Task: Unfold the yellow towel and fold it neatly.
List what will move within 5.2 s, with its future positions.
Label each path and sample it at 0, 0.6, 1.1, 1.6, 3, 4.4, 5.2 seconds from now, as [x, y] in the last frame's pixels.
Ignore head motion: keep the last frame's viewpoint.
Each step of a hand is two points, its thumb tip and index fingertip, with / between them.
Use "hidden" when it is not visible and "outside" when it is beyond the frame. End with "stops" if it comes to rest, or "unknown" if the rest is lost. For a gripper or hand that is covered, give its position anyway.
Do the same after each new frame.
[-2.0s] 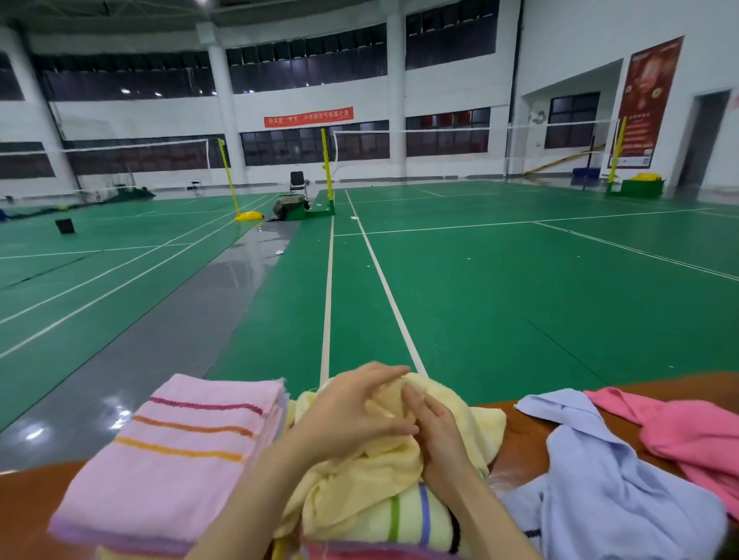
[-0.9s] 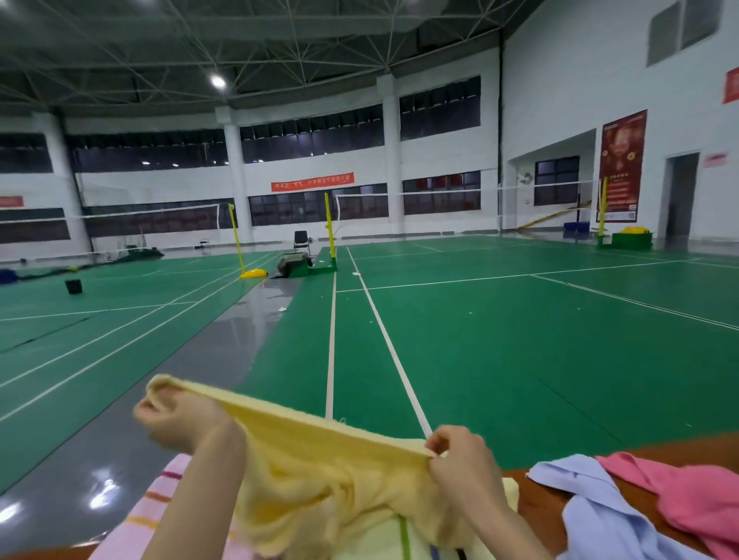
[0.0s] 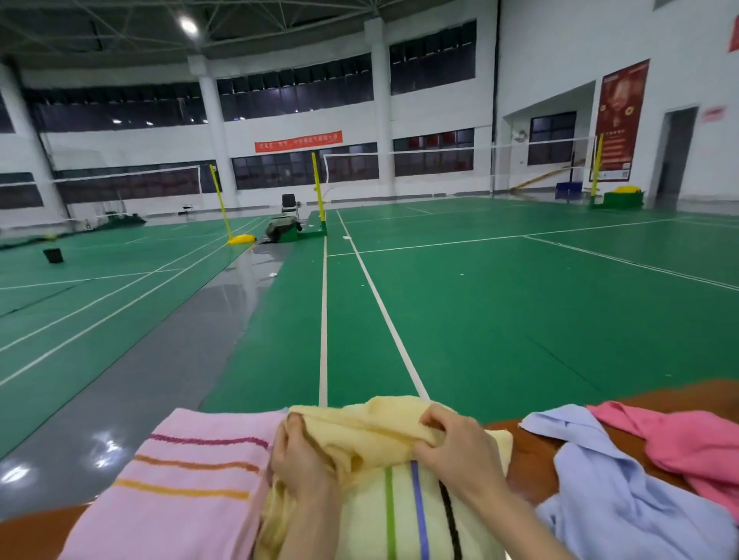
yellow towel: [364, 439] [414, 425] [363, 457] [381, 471] [373, 464] [323, 300] [305, 289]
left hand: [293, 416]/[302, 408] [311, 405]/[308, 401] [448, 475]/[420, 440] [421, 468]/[402, 467] [338, 435]/[344, 438] [246, 86]/[256, 102] [118, 124]/[128, 150]
right hand: [414, 442]/[416, 432] [465, 370]/[458, 396] unknown

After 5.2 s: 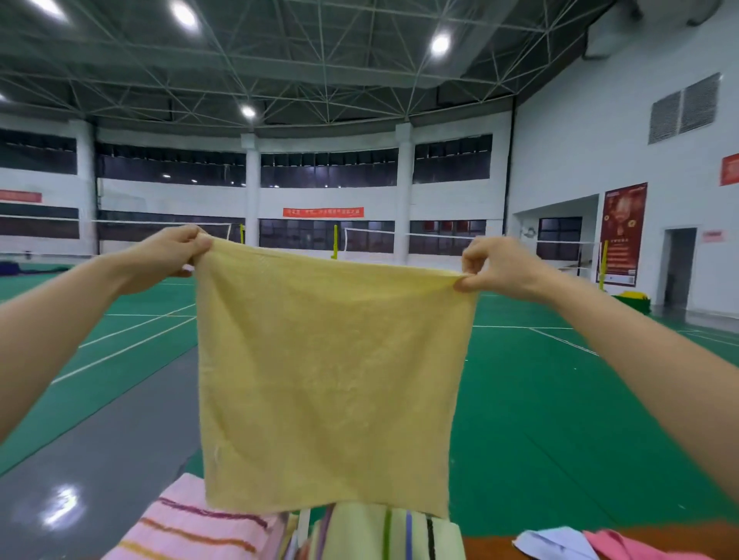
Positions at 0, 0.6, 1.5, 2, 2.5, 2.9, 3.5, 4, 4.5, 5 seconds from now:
yellow towel: [331, 381] [350, 397] [360, 394] [397, 382] [396, 360] [384, 336] [393, 349] [411, 493] [402, 558] outside
left hand: [214, 236]/[217, 255] [230, 222]/[237, 235] [319, 242]/[318, 235] [374, 248]/[384, 218] [364, 299]/[372, 278] [363, 249]/[363, 243] [365, 230]/[370, 233] [354, 424]/[359, 430] [352, 486]/[341, 497] [357, 498]/[324, 494]
right hand: [455, 285]/[471, 283] [461, 309]/[466, 318] [422, 242]/[434, 256] [395, 243]/[396, 235] [432, 225]/[425, 226] [450, 211]/[437, 217] [461, 242]/[451, 241] [494, 435]/[470, 416] [440, 504]/[445, 502] [437, 515]/[456, 519]

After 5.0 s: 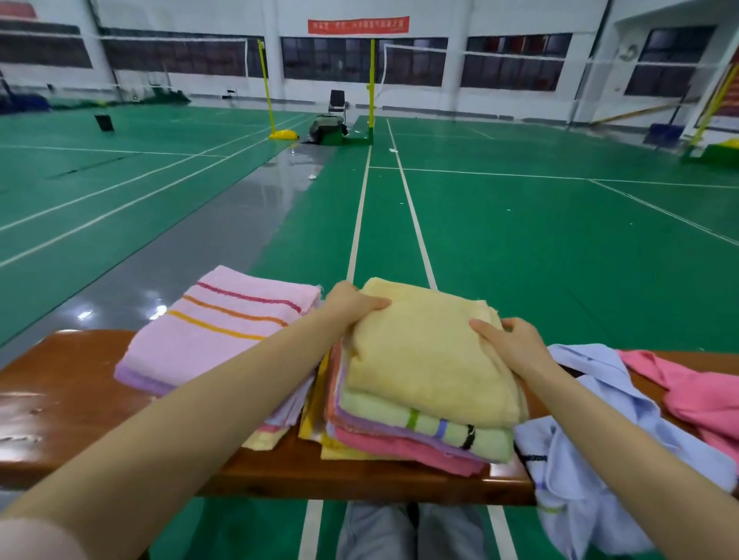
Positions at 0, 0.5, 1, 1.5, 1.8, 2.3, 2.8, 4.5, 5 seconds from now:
yellow towel: [430, 352] [428, 354] [430, 347] [436, 347] [433, 348] [431, 343] [431, 337] hidden [236, 334]
light green striped towel: [421, 424] [421, 424] [421, 424] [460, 422] [459, 426] [447, 413] [447, 402] hidden [234, 393]
left hand: [389, 297]/[356, 294] [393, 309]/[352, 289] [449, 438]/[477, 344] [450, 421]/[478, 340] [450, 425]/[477, 345] [443, 433]/[475, 343] [435, 420]/[465, 333] unknown
right hand: [472, 316]/[490, 324] [476, 319]/[491, 339] [492, 316]/[473, 342] [524, 403]/[478, 440] [531, 427]/[447, 413] [510, 390]/[456, 386] [464, 363]/[457, 357] unknown

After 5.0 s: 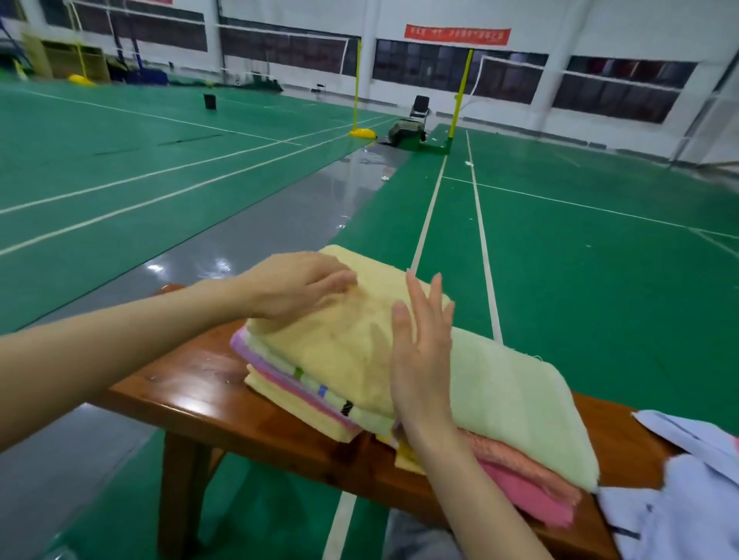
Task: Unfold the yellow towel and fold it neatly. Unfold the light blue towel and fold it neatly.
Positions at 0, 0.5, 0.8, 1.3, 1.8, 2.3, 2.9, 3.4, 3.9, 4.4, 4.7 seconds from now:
yellow towel: [346, 329] [358, 318] stops
light blue striped towel: [687, 496] [687, 496] [687, 496] [687, 496] [687, 496] outside [734, 537] [680, 509] [690, 517] [669, 510] [685, 510]
left hand: [338, 270]/[351, 267] [369, 277]/[376, 261] [362, 270]/[364, 253] [361, 269]/[366, 252] [489, 272]/[484, 250] outside/[727, 554] [685, 369]/[683, 385] [600, 391]/[599, 400] [617, 401]/[604, 415] [580, 363]/[587, 381] [597, 382]/[604, 398]
right hand: [384, 305]/[391, 268] [389, 282]/[406, 278] [380, 270]/[384, 255] [392, 264]/[404, 243] [556, 317]/[561, 295] outside [705, 495]/[671, 450] [654, 435]/[658, 441] [613, 419]/[612, 423] [698, 452]/[690, 451] [660, 391]/[660, 371]

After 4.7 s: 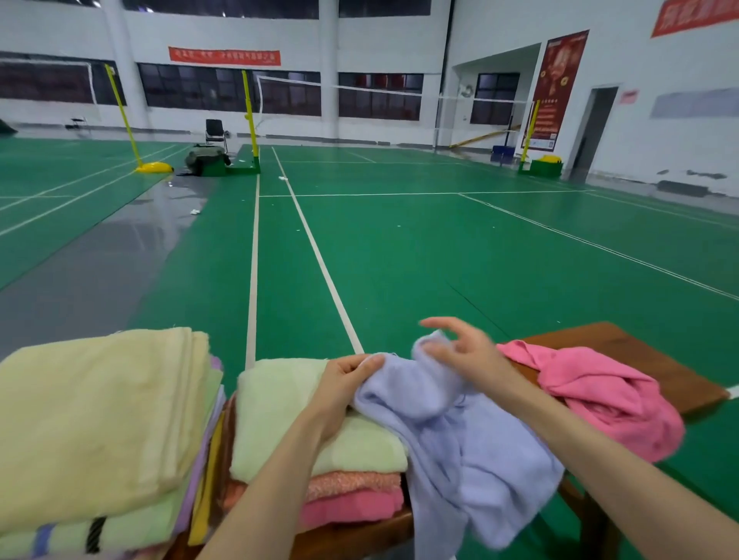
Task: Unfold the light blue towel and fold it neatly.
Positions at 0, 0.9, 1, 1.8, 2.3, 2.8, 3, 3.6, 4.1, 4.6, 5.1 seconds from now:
light blue striped towel: [456, 439] [480, 420] [479, 433] [491, 409] [491, 400] [450, 395] [451, 333] [409, 258] [419, 246] [409, 253] [400, 243]
left hand: [382, 358]/[392, 369] [442, 367]/[427, 382] [455, 348]/[444, 363] [420, 325]/[437, 353] [426, 322]/[438, 351] [468, 313]/[451, 322] [496, 234]/[472, 236] [327, 110]/[299, 108] [276, 100]/[270, 117] [250, 114]/[257, 129] [261, 83]/[271, 99]
right hand: [421, 345]/[417, 328] [467, 313]/[470, 288] [433, 380]/[430, 361] [534, 286]/[521, 289] [420, 376]/[406, 354] [471, 342]/[461, 323] [515, 307]/[518, 307] [545, 167]/[562, 187] [568, 116]/[585, 120] [587, 134]/[603, 147] [573, 134]/[553, 147]

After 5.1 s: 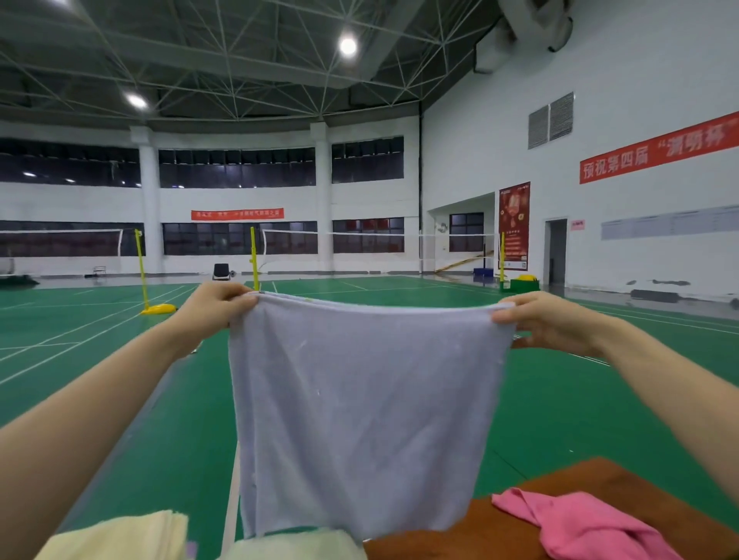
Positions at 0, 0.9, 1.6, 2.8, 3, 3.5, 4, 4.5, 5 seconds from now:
light blue striped towel: [364, 416] [413, 424] [348, 413] outside outside outside stops
left hand: [257, 298]/[264, 307] [381, 278]/[387, 254] [324, 281]/[323, 277] [225, 527]/[229, 525] [258, 516]/[267, 497] [296, 545]/[295, 511] [295, 545]/[293, 516] [294, 549]/[293, 519] [317, 495]/[317, 495]
right hand: [481, 324]/[475, 327] [401, 289]/[402, 290] [408, 289]/[405, 293] [339, 508]/[339, 522] [333, 512]/[333, 486] [310, 557]/[309, 523] [310, 558]/[309, 525] [310, 558]/[309, 525] [342, 526]/[343, 500]

